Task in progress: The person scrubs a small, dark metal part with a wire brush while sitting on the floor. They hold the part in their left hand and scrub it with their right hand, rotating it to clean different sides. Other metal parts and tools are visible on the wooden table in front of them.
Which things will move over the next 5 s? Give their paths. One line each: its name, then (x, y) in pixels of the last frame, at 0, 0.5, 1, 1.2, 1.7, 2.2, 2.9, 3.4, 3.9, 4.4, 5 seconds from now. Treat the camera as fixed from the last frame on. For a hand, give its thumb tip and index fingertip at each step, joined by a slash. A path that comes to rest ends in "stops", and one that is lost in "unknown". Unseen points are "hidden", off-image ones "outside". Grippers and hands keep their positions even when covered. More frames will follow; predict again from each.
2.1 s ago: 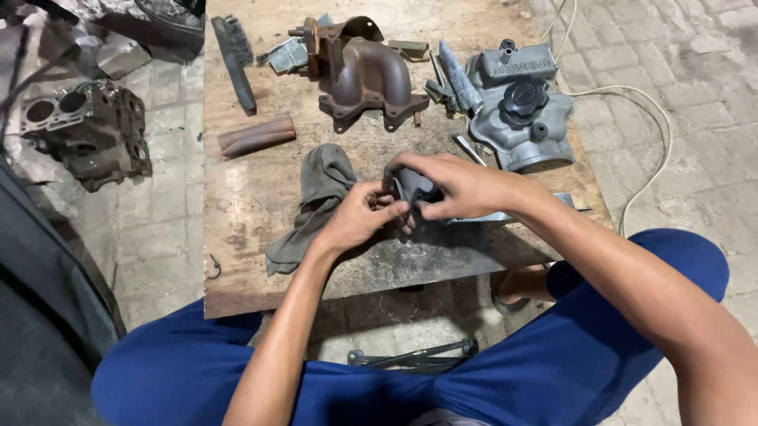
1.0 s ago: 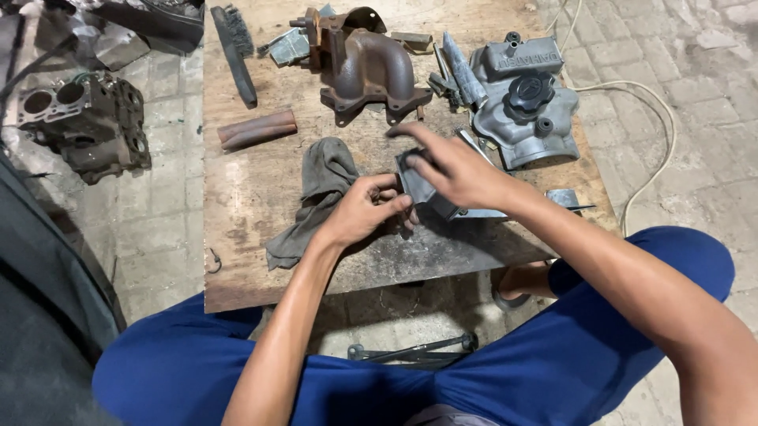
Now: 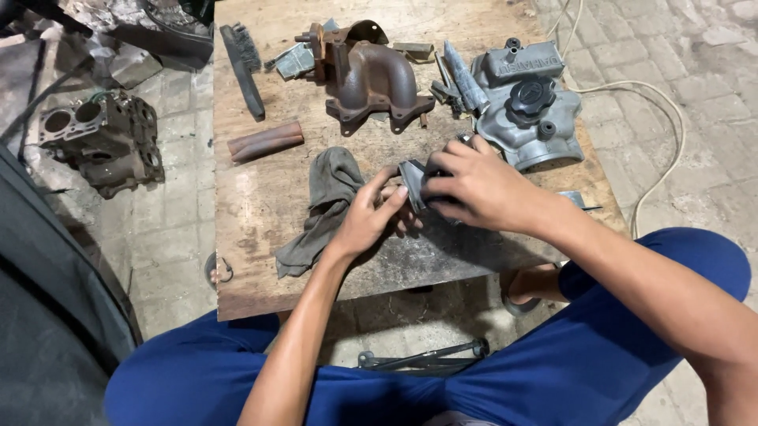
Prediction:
right hand: (436, 202)/(435, 192) (428, 200)/(419, 182) (428, 207)/(420, 184) (427, 196)/(419, 176) (417, 196)/(413, 174) (425, 198)/(422, 182) (422, 193)/(424, 178) (430, 201)/(427, 182) (427, 204)/(421, 182) (421, 199)/(421, 177) (427, 206)/(418, 188)

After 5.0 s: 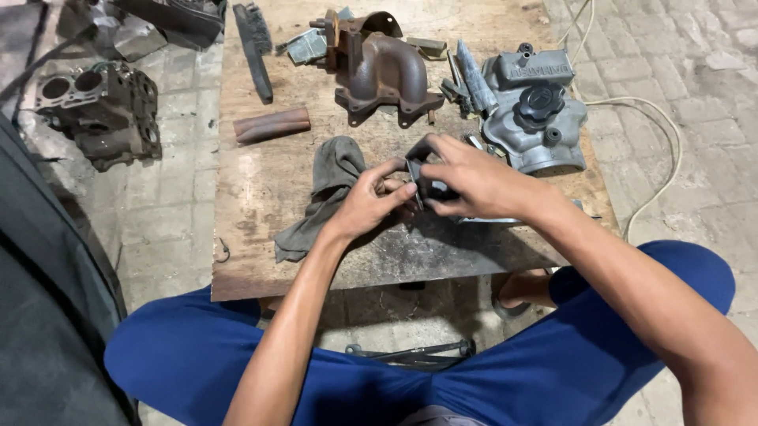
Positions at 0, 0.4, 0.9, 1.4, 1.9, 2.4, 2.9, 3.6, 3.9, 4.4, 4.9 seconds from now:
grey metal engine mount bracket: (448, 194) (449, 193) (448, 195) (450, 200) (463, 199) (457, 201) (449, 191) stops
small dark piece of sandpaper: hidden hidden hidden (429, 176) (471, 153) (441, 178) hidden hidden hidden hidden hidden
right hand: (434, 201)/(426, 181) (435, 201)/(427, 180) (441, 210)/(427, 187) (431, 186)/(433, 173) (475, 148)/(469, 123) (448, 186)/(445, 184) (449, 212)/(443, 208) (444, 219)/(438, 212) (443, 196)/(436, 190) (449, 205)/(439, 199) (442, 214)/(442, 207)

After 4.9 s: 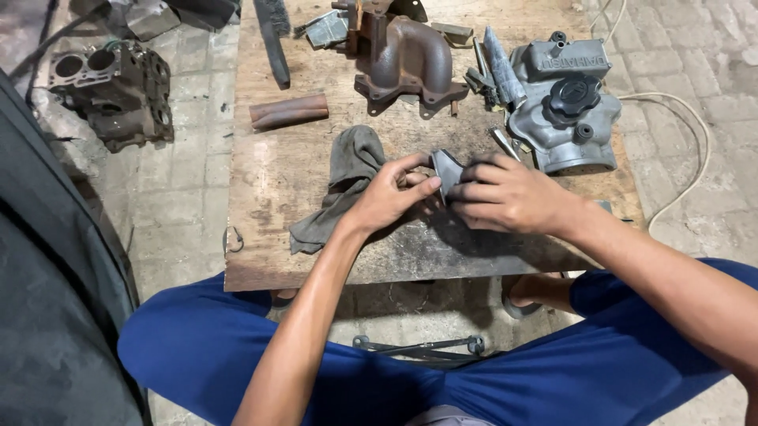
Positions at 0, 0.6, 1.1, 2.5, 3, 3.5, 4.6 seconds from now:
right hand: (462, 213)/(462, 205) (456, 202)/(454, 190) (457, 205)/(458, 196) (454, 199)/(446, 180) (452, 180)/(443, 166) (459, 197)/(455, 183) (463, 198)/(446, 173)

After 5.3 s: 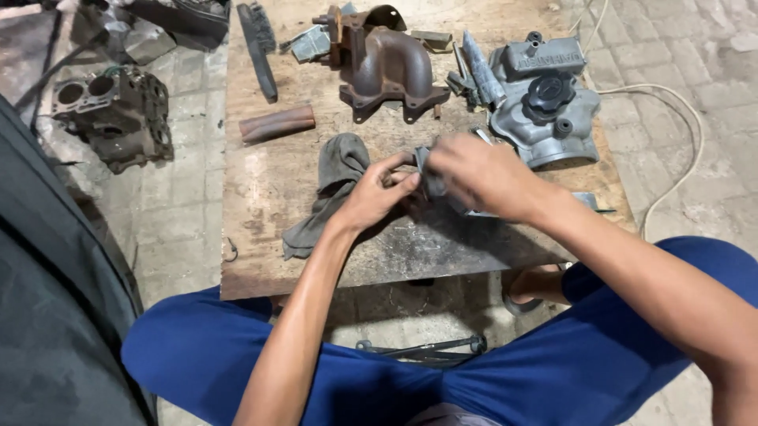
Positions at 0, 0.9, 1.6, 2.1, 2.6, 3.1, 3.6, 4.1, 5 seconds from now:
small dark piece of sandpaper: hidden (484, 130) (445, 174) (445, 176) (448, 173) (443, 176) (449, 171) (443, 170) (438, 180)
left hand: (413, 176)/(419, 165) (415, 175)/(421, 165) (444, 182)/(430, 178) (429, 185)/(432, 175) (438, 180)/(435, 173) (432, 177)/(429, 176) (421, 175)/(439, 172) (393, 187)/(399, 177) (423, 190)/(426, 175)
right hand: (444, 174)/(429, 157) (493, 135)/(487, 115) (454, 182)/(449, 160) (459, 174)/(452, 157) (453, 182)/(449, 160) (454, 183)/(453, 163) (450, 176)/(449, 156) (446, 178)/(440, 166) (443, 189)/(447, 178)

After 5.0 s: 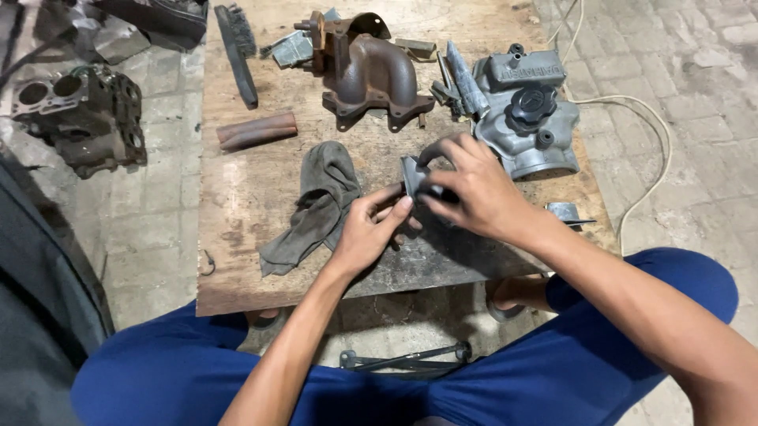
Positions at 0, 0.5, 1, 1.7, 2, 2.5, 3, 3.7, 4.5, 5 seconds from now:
right hand: (428, 198)/(432, 188) (427, 204)/(433, 181) (423, 208)/(426, 186) (429, 208)/(420, 180) (427, 212)/(423, 186) (423, 201)/(417, 179) (424, 197)/(408, 168) (428, 205)/(406, 160) stops

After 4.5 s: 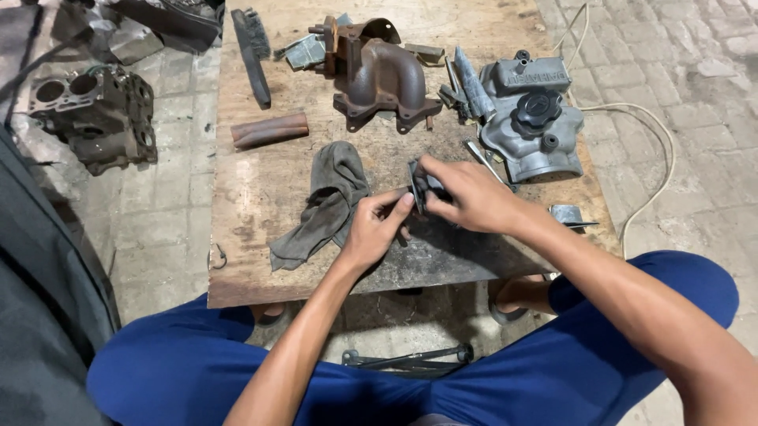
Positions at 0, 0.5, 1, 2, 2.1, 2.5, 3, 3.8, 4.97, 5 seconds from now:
grey metal engine mount bracket: (445, 194) (444, 193) (443, 195) (442, 194) (444, 193) (445, 200) (445, 201) (449, 208) stops
small dark piece of sandpaper: (422, 187) (421, 183) hidden hidden hidden (419, 168) (418, 167) (424, 174) stops
right hand: (433, 199)/(410, 160) (430, 195)/(411, 158) (431, 206)/(416, 166) (433, 199)/(411, 157) (426, 189)/(412, 152) (420, 177)/(419, 169) (418, 176)/(430, 175) (424, 183)/(436, 179) (424, 180)/(430, 177) (424, 183)/(430, 178)

